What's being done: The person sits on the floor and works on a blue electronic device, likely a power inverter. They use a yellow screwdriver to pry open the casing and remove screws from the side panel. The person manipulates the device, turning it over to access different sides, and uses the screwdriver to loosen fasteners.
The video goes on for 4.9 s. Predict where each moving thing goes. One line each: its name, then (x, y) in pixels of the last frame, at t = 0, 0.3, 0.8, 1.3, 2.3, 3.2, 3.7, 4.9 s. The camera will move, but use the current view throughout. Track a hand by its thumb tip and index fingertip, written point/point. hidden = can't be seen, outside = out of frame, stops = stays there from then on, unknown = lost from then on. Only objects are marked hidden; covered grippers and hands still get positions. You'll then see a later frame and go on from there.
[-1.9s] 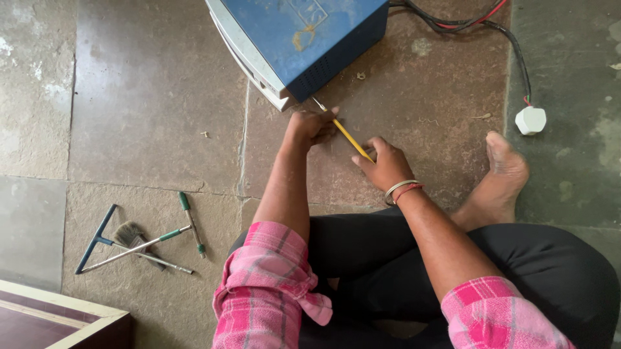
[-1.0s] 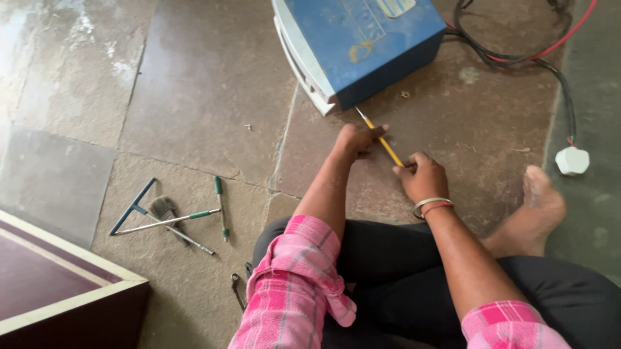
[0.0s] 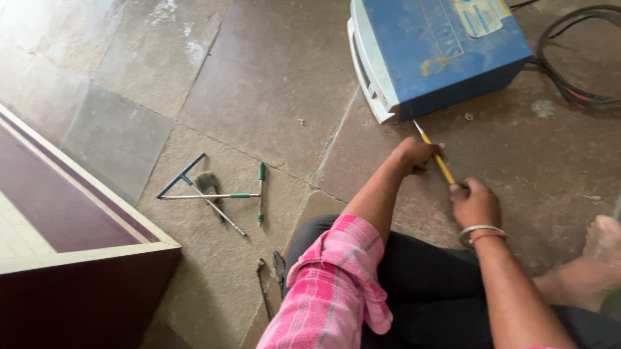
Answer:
long yellow screwdriver with green handle: (446, 173) (432, 177) (425, 175) (427, 181) (430, 181) (419, 182) (434, 185) (421, 197)
blue and white power inverter: (437, 50) (437, 50) (437, 50) (437, 50) (437, 50) (437, 50) (437, 50) (448, 45)
left hand: (444, 149)/(435, 158) (438, 146)/(440, 156) (435, 142)/(438, 155) (437, 147)/(429, 162) (436, 145)/(426, 160) (430, 148)/(415, 153) (362, 110)/(360, 120) (432, 110)/(416, 130)
right hand: (452, 186)/(457, 188) (448, 189)/(454, 197) (446, 185)/(449, 199) (446, 190)/(447, 204) (450, 190)/(453, 213) (438, 190)/(436, 213) (438, 202)/(444, 210) (431, 212)/(443, 220)

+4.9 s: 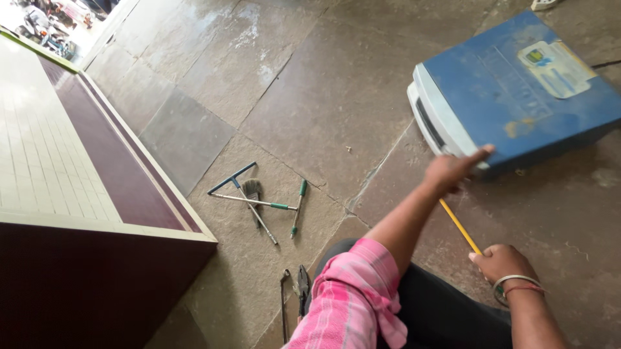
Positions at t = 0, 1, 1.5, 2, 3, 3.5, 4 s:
long yellow screwdriver with green handle: (466, 236) (480, 240) stops
blue and white power inverter: (514, 97) (549, 121) (524, 145) (538, 163) (492, 141) (493, 136) (522, 127)
left hand: (490, 153)/(469, 171) (454, 102)/(432, 113) (453, 157)/(426, 171) (488, 105)/(462, 78) (425, 112)/(414, 111) (419, 136)/(404, 142) (477, 184)/(453, 181)
right hand: (472, 257)/(484, 269) (542, 214)/(562, 217) (556, 210)/(588, 217) (527, 228)/(581, 252) unknown

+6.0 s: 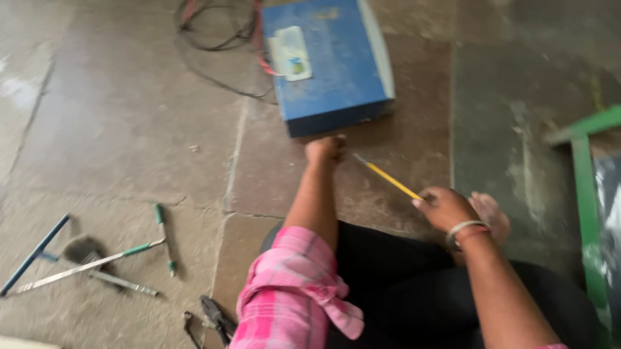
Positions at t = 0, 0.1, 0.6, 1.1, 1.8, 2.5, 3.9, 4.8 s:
long yellow screwdriver with green handle: (403, 188) (404, 179) (427, 163) (427, 160) (421, 152) (408, 145) (408, 147) (404, 149)
left hand: (340, 135)/(343, 139) (334, 136)/(335, 139) (331, 136)/(336, 136) (333, 134)/(339, 136) (331, 132)/(336, 134) (356, 124)/(360, 122) stops
right hand: (416, 202)/(422, 199) (410, 197)/(415, 196) (403, 187)/(406, 187) (404, 187)/(407, 188) (402, 182)/(405, 182) (396, 185)/(397, 194) stops

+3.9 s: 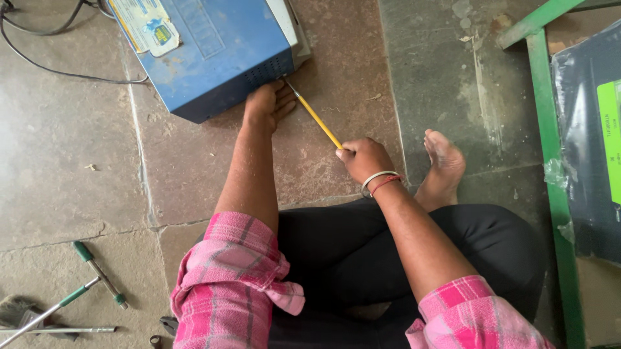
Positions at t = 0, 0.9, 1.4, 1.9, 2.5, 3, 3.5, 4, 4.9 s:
left hand: (278, 82)/(286, 82) (281, 80)/(286, 81) (298, 90)/(300, 105) (288, 81)/(285, 77) (294, 83)/(288, 79) (302, 95)/(298, 108) (312, 100)/(298, 118) (308, 100)/(304, 119) (319, 110)/(304, 122)
right hand: (337, 152)/(340, 152) (338, 147)/(337, 154) (327, 149)/(330, 153) (327, 151)/(329, 152) (327, 147)/(331, 146) (327, 142)/(326, 147) (323, 141)/(325, 142) (323, 141)/(320, 144) (319, 145)/(327, 143)

